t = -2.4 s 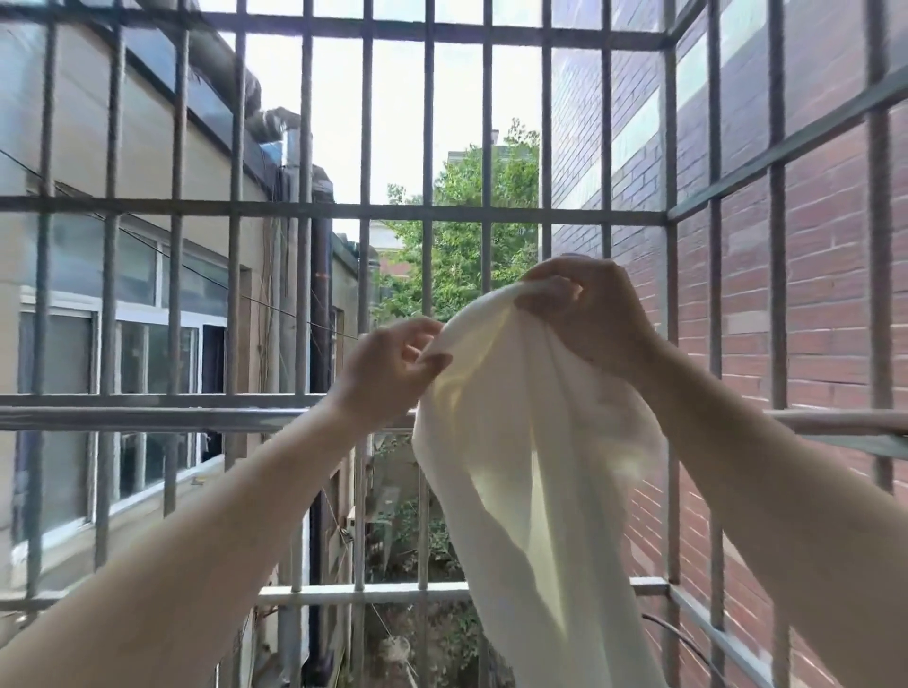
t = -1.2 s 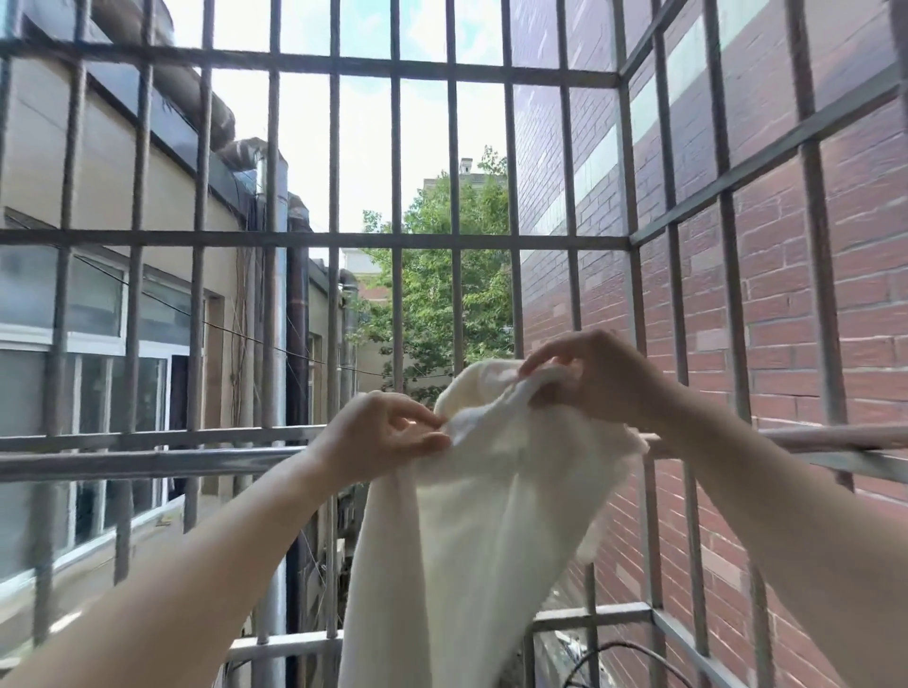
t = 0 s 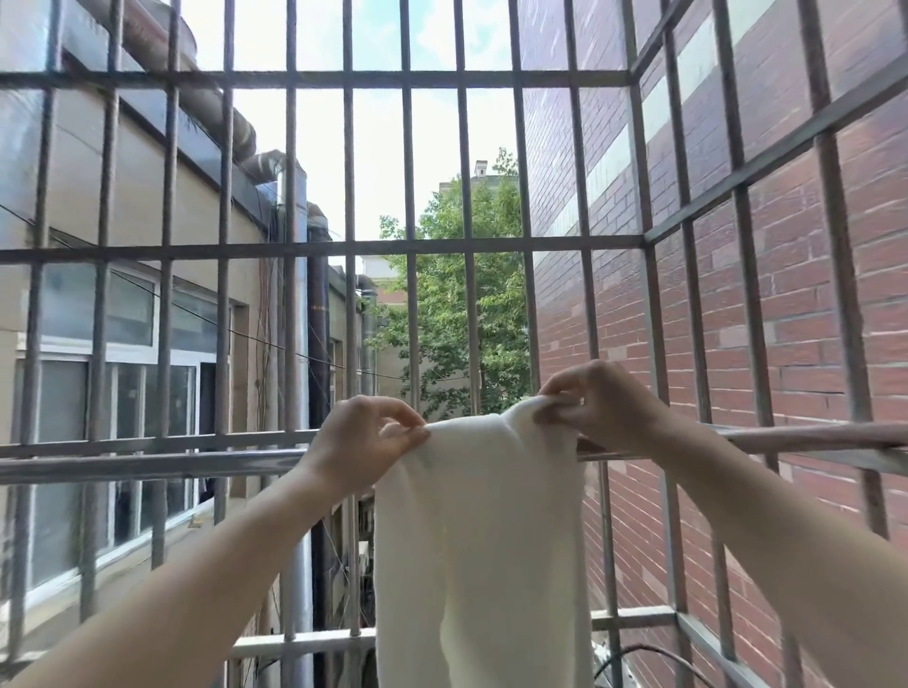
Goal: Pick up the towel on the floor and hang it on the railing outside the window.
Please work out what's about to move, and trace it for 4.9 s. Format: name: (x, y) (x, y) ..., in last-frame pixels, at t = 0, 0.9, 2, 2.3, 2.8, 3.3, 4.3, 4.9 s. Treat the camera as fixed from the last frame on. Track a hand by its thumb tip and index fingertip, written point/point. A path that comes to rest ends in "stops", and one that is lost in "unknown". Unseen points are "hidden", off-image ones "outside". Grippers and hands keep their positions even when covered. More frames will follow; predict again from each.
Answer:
cream white towel: (482, 553) (482, 572) (497, 563) (485, 563) (488, 579) (484, 590) (487, 605) (476, 668)
left hand: (428, 433)/(427, 428) (411, 434)/(404, 433) (396, 454)/(397, 441) (384, 412)/(390, 405) (360, 452)/(357, 444) (428, 464)/(427, 436) (405, 443)/(394, 445) (361, 642)/(370, 596)
right hand: (535, 416)/(534, 401) (469, 457)/(477, 439) (472, 458)/(476, 443) (480, 418)/(485, 415) (483, 455)/(487, 443) (492, 465)/(500, 442) (520, 436)/(529, 424) (451, 677)/(459, 611)

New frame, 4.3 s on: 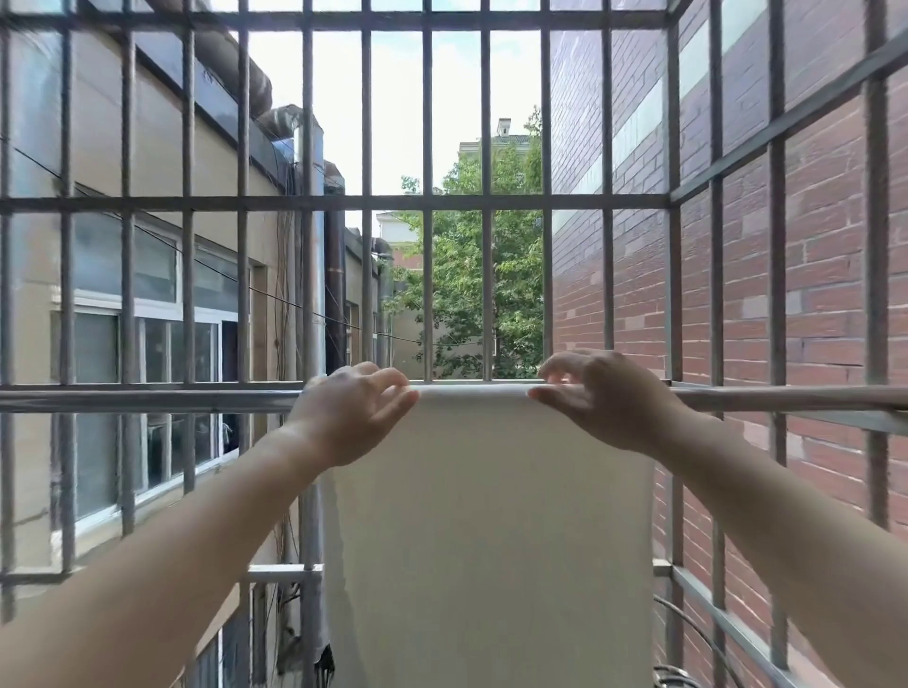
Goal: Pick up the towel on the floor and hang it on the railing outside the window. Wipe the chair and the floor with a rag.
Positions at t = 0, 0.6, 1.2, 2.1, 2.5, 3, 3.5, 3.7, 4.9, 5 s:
cream white towel: (490, 539) (477, 587) (477, 587) hidden hidden hidden hidden hidden hidden hidden
left hand: (417, 386)/(407, 390) (372, 549)/(381, 517) outside unknown
right hand: (528, 383)/(537, 374) (452, 583)/(462, 531) outside unknown

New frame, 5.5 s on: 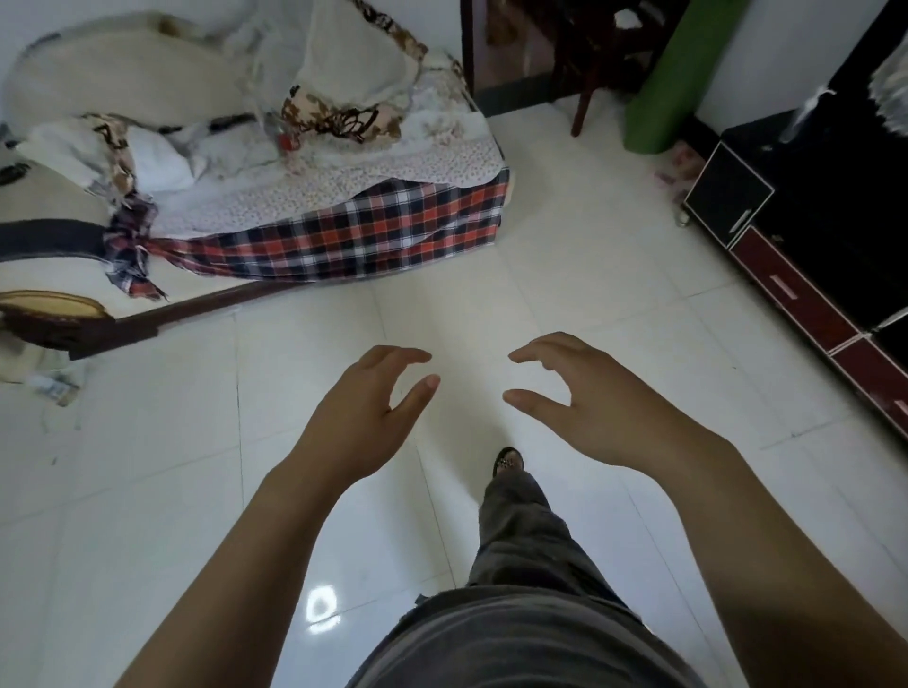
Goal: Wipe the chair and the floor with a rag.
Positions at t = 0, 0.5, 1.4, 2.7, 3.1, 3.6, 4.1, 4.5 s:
left hand: (435, 375)/(436, 351) (481, 87)/(480, 86) outside outside outside outside (617, 22)/(611, 12) (613, 24)/(611, 12)
right hand: (506, 391)/(506, 353) (513, 112)/(514, 110) outside outside outside outside (616, 16)/(617, 12) (616, 21)/(618, 20)

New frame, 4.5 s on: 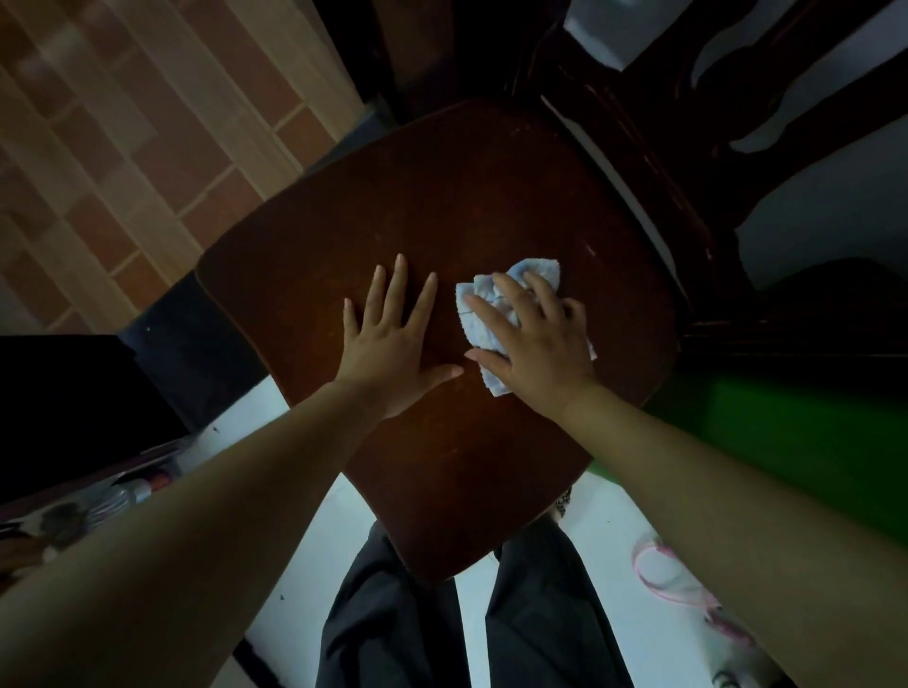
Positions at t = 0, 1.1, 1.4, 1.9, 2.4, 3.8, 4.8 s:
small white checked rag: (518, 321) hidden hidden hidden hidden outside outside

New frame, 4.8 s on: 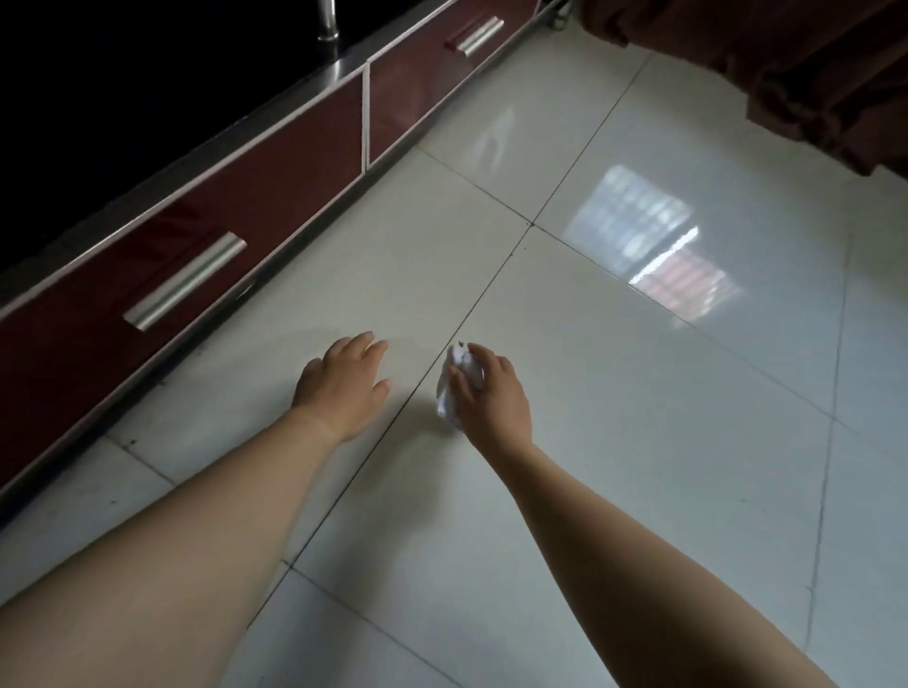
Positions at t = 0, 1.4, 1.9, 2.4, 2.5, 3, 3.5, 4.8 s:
small white checked rag: (458, 386) (391, 392) (396, 421) (444, 398) (442, 387) (421, 311) (422, 303) (480, 240)
left hand: (389, 374)/(383, 335) (342, 445)/(312, 368) (333, 435)/(313, 371) (391, 392)/(387, 344) (383, 381)/(383, 335) (373, 326)/(375, 292) (369, 325)/(371, 295) (423, 269)/(419, 241)
right hand: (456, 365)/(467, 344) (374, 405)/(393, 359) (388, 448)/(386, 406) (435, 409)/(449, 376) (424, 396)/(443, 360) (401, 313)/(426, 282) (403, 310)/(425, 277) (464, 243)/(478, 231)

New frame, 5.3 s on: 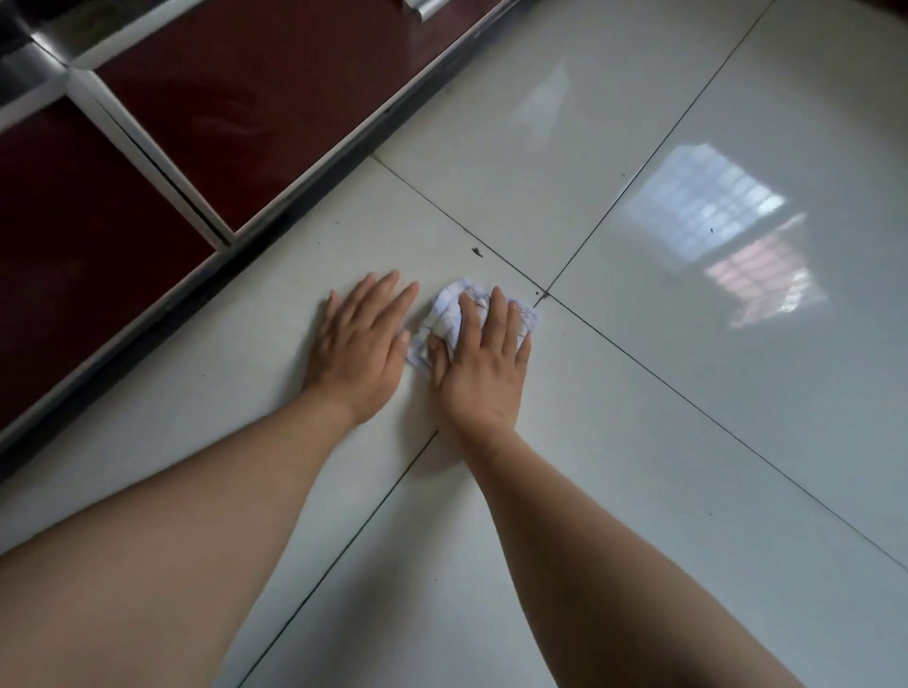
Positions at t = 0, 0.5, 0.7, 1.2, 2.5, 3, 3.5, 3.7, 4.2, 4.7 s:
small white checked rag: (470, 322) (496, 234) (489, 283) (480, 253) (484, 393) (473, 409) outside (288, 601) outside (297, 610)
left hand: (398, 336)/(399, 290) (411, 324)/(410, 280) (410, 325)/(412, 280) (410, 324)/(409, 281) (413, 328)/(411, 282) (323, 501)/(325, 431) outside outside outside outside/(216, 577)
right hand: (435, 337)/(463, 296) (469, 241)/(497, 210) (462, 299)/(481, 269) (452, 263)/(477, 239) (454, 409)/(474, 379) (442, 420)/(470, 381) outside/(240, 662) (251, 614)/(300, 563) outside (296, 631)/(332, 561)

